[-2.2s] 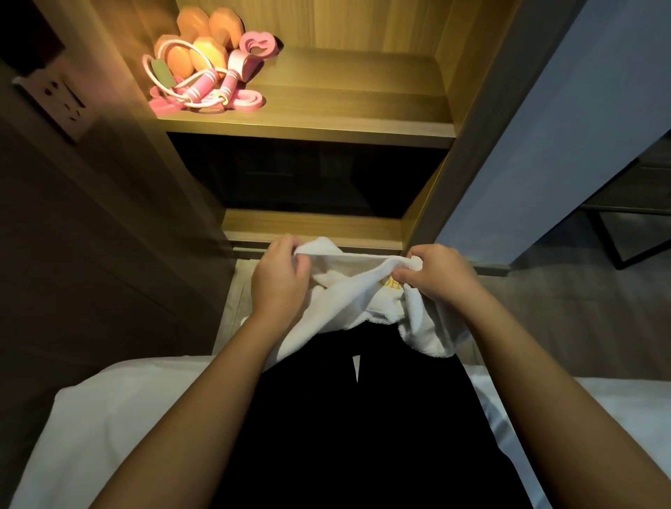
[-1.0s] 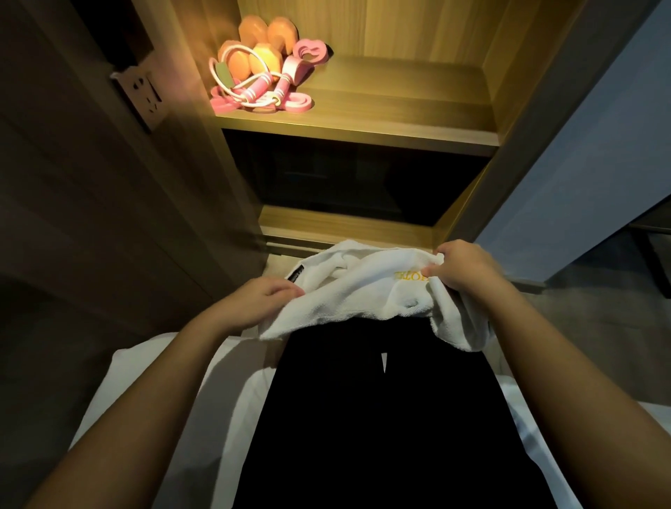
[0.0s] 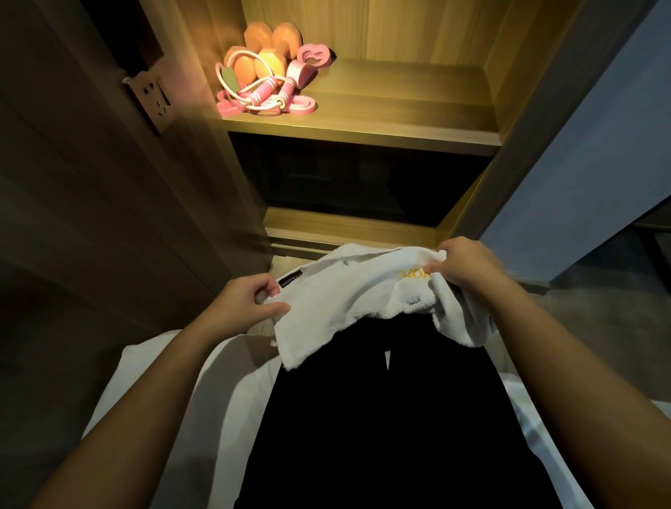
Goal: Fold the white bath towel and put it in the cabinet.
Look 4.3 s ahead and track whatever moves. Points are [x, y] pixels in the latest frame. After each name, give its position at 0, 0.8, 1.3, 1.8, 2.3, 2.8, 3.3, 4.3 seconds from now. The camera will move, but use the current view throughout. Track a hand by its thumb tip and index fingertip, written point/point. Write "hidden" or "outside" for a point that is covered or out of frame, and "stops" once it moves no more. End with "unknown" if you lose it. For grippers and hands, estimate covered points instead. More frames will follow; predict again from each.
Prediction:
white bath towel with gold logo: [367, 291] [366, 288] [382, 281] [385, 235] [389, 200] [379, 193] [384, 111] [392, 8]
left hand: [288, 306]/[277, 303] [280, 297]/[273, 295] [270, 273]/[268, 262] [260, 140]/[258, 142] [156, 53]/[150, 54] [140, 36]/[134, 34] outside outside
right hand: [421, 266]/[434, 260] [421, 264]/[437, 248] [470, 264]/[468, 259] [533, 200]/[527, 205] [657, 142]/outside [668, 98]/outside outside outside

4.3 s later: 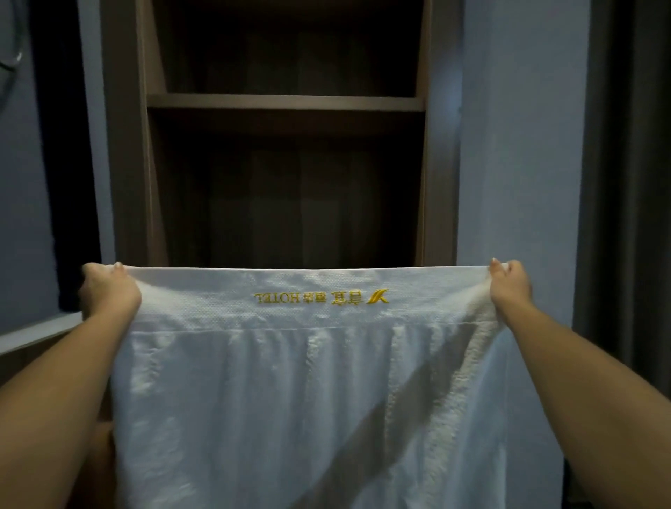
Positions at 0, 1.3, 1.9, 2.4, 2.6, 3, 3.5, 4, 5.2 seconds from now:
white bath towel with gold logo: [312, 394] [311, 393] [325, 403] outside outside outside outside outside outside
left hand: [112, 265]/[103, 276] [132, 278]/[119, 284] [126, 272]/[140, 274] unknown
right hand: [496, 260]/[498, 276] [483, 279]/[489, 283] [503, 262]/[491, 272] [379, 329]/[368, 351] [349, 357]/[336, 369] [336, 415]/[330, 420] [345, 467]/[341, 471] [356, 501]/[353, 494] outside

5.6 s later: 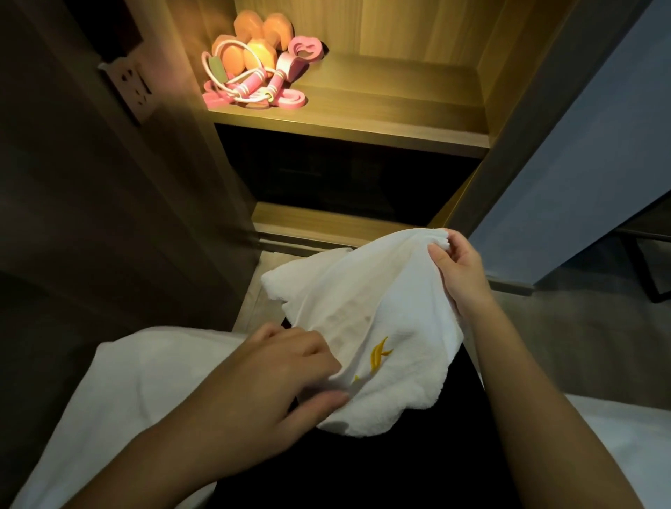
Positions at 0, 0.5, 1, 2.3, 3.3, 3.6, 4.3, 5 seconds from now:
white bath towel with gold logo: [372, 325] [369, 329] [367, 329] [385, 286] [384, 286] [383, 286] [442, 143] [424, 112]
left hand: [355, 396]/[332, 400] [302, 356]/[324, 369] [321, 364]/[322, 348] [311, 315]/[315, 304] [307, 294]/[319, 286] [304, 296]/[310, 291] [293, 18]/[276, 13] outside
right hand: [428, 242]/[427, 233] [428, 250]/[429, 241] [427, 252]/[427, 243] [474, 223]/[471, 209] [471, 230]/[467, 219] [472, 230]/[469, 219] outside outside

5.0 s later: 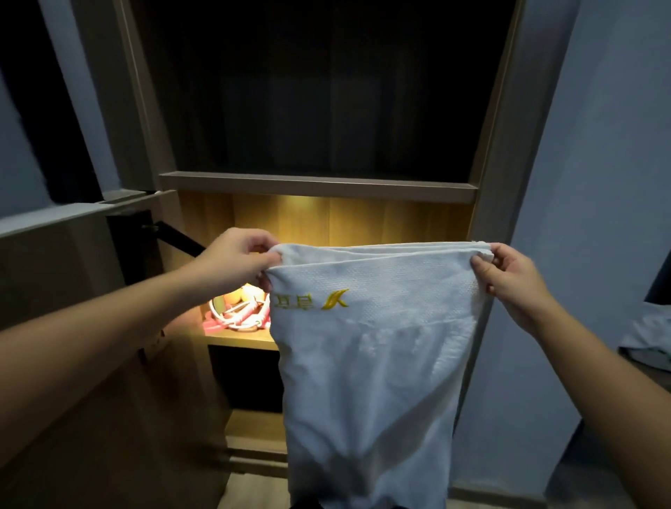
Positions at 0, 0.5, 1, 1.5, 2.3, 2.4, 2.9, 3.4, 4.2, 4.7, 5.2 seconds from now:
white bath towel with gold logo: [372, 367] [382, 390] [391, 394] [367, 373] [362, 331] [365, 340] [355, 330] [360, 311] [361, 390] [368, 387] [355, 356]
left hand: [282, 256]/[286, 261] [283, 365]/[289, 351] [310, 377]/[313, 371] [289, 267]/[282, 271] [274, 187]/[275, 184] [273, 196]/[281, 204] [267, 158]/[271, 172] [280, 141]/[279, 159] [251, 233]/[259, 259] [288, 315]/[291, 289] [283, 237]/[284, 236]
right hand: [470, 256]/[469, 251] [455, 267]/[453, 262] [462, 265]/[460, 261] [459, 241]/[454, 246] [473, 186]/[465, 202] [469, 188]/[462, 205] [474, 169]/[466, 191] [465, 164]/[460, 183] [470, 257]/[462, 261] [468, 236]/[458, 243] [448, 235]/[449, 249]

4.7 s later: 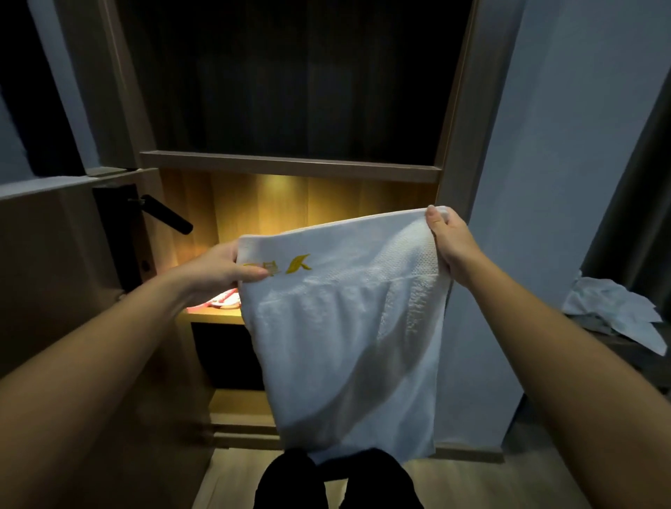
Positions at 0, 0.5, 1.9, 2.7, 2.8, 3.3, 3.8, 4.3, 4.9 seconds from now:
white bath towel with gold logo: [344, 336] [332, 314] [344, 429] outside outside outside outside stops
left hand: [272, 275]/[275, 253] [266, 209]/[267, 209] [201, 345]/[222, 368] [212, 389]/[235, 375] [230, 391]/[243, 386] [252, 417]/[253, 424] [266, 443]/[257, 462] [264, 423]/[263, 434] [272, 437]/[270, 456]
right hand: [428, 207]/[421, 214] [412, 207]/[413, 220] [489, 350]/[471, 343] [495, 401]/[465, 386] [467, 395]/[450, 395] [408, 409]/[408, 422] [402, 441]/[411, 448] [399, 426]/[404, 427] [392, 436]/[395, 456]

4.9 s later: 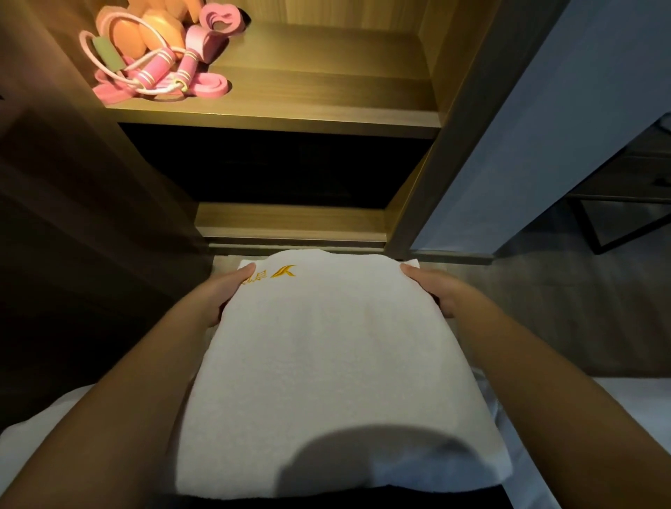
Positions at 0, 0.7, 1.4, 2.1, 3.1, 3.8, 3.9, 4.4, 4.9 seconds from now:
white bath towel with gold logo: [338, 376] [335, 295] [335, 198] [335, 176] [345, 179] [343, 381] [341, 382] [339, 333] [335, 341]
left hand: [258, 269]/[259, 287] [225, 168]/[228, 163] [168, 119]/[157, 101] [170, 54]/[137, 35] outside/[113, 27] [251, 272]/[240, 287] [242, 268]/[229, 280] [255, 266]/[238, 277] [236, 318]/[234, 317]
right hand: [400, 267]/[400, 283] [454, 175]/[451, 166] [501, 143]/[526, 122] [496, 71]/[510, 62] outside/[553, 39] [417, 278]/[421, 282] [422, 268]/[433, 266] [418, 259]/[427, 272] [434, 311]/[433, 324]

